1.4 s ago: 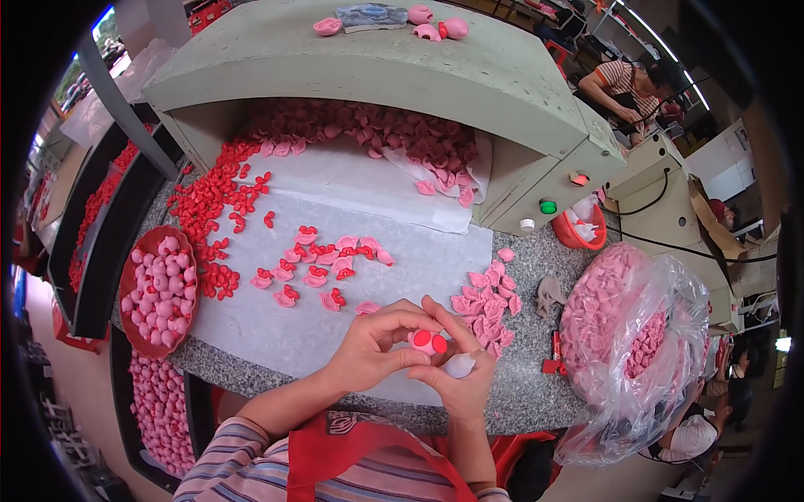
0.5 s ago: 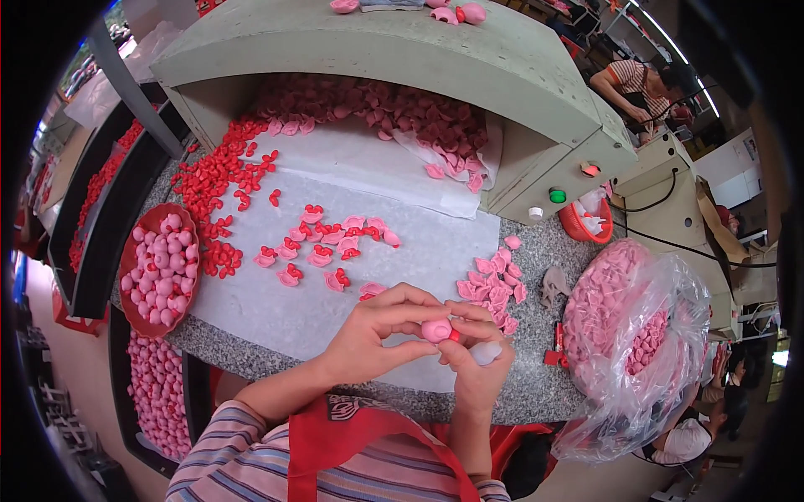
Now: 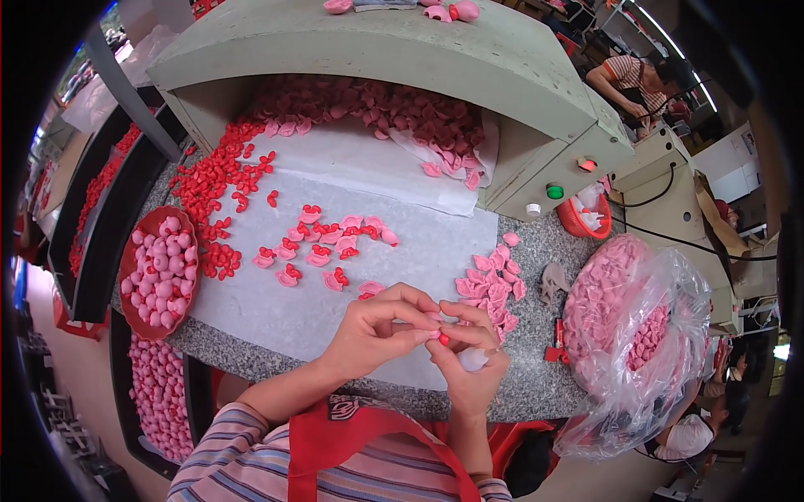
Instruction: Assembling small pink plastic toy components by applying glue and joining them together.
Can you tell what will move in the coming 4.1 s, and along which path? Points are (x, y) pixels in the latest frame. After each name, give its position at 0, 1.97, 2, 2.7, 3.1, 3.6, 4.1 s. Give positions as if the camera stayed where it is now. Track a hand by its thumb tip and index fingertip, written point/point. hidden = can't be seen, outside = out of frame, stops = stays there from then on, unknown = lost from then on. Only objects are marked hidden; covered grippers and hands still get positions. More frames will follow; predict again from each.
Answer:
round pink toy with red feet: (435, 334) hidden hidden (454, 342) (441, 340) (430, 339) (431, 334)
small white glue bottle: (472, 359) (551, 364) (551, 361) (560, 358) (534, 365) (475, 368) (518, 346)
small flat red scraper: (553, 354) (549, 350) (547, 348) (552, 351) (514, 351) (500, 341) (483, 327)
left hand: (424, 337)/(434, 327) (455, 351)/(468, 336) (458, 354)/(469, 339) (451, 360)/(465, 330) (440, 358)/(449, 326) (432, 349)/(439, 324) (433, 348)/(439, 321)
right hand: (427, 341)/(440, 328) (544, 352)/(557, 354) (542, 349)/(554, 353) (548, 349)/(561, 351) (508, 351)/(518, 340) (449, 344)/(461, 340) (488, 323)/(495, 326)

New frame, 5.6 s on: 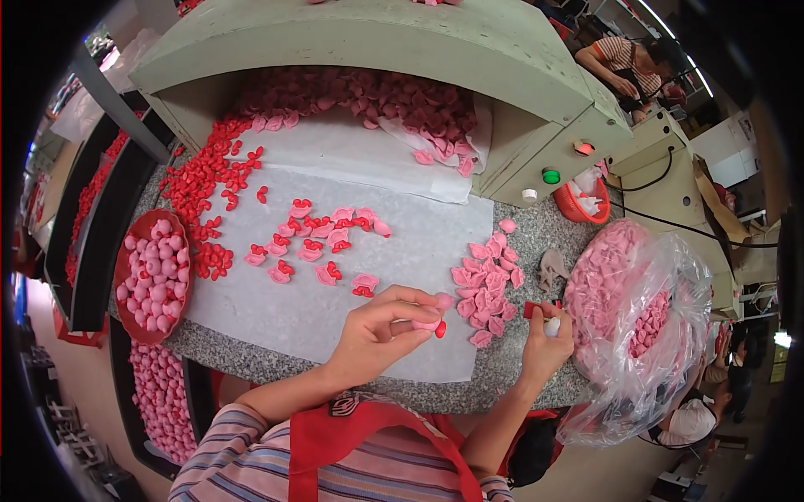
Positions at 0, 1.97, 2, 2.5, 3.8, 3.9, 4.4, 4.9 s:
small white glue bottle: (551, 326) (417, 311) (420, 313) (417, 316) (463, 389) stops
small flat red scraper: (530, 310) (527, 273) stops
pink half shell with red feet: (328, 274) (328, 274) (328, 274) (364, 286) (421, 310) stops
left hand: (425, 335)/(437, 316) (298, 283)/(284, 261) (330, 293)/(315, 269) (352, 297)/(356, 286) (396, 299)/(424, 284) stops
right hand: (540, 310)/(547, 309) (391, 305)/(398, 286) (393, 307)/(400, 288) (380, 311)/(389, 286) (445, 372)/(459, 355) stops

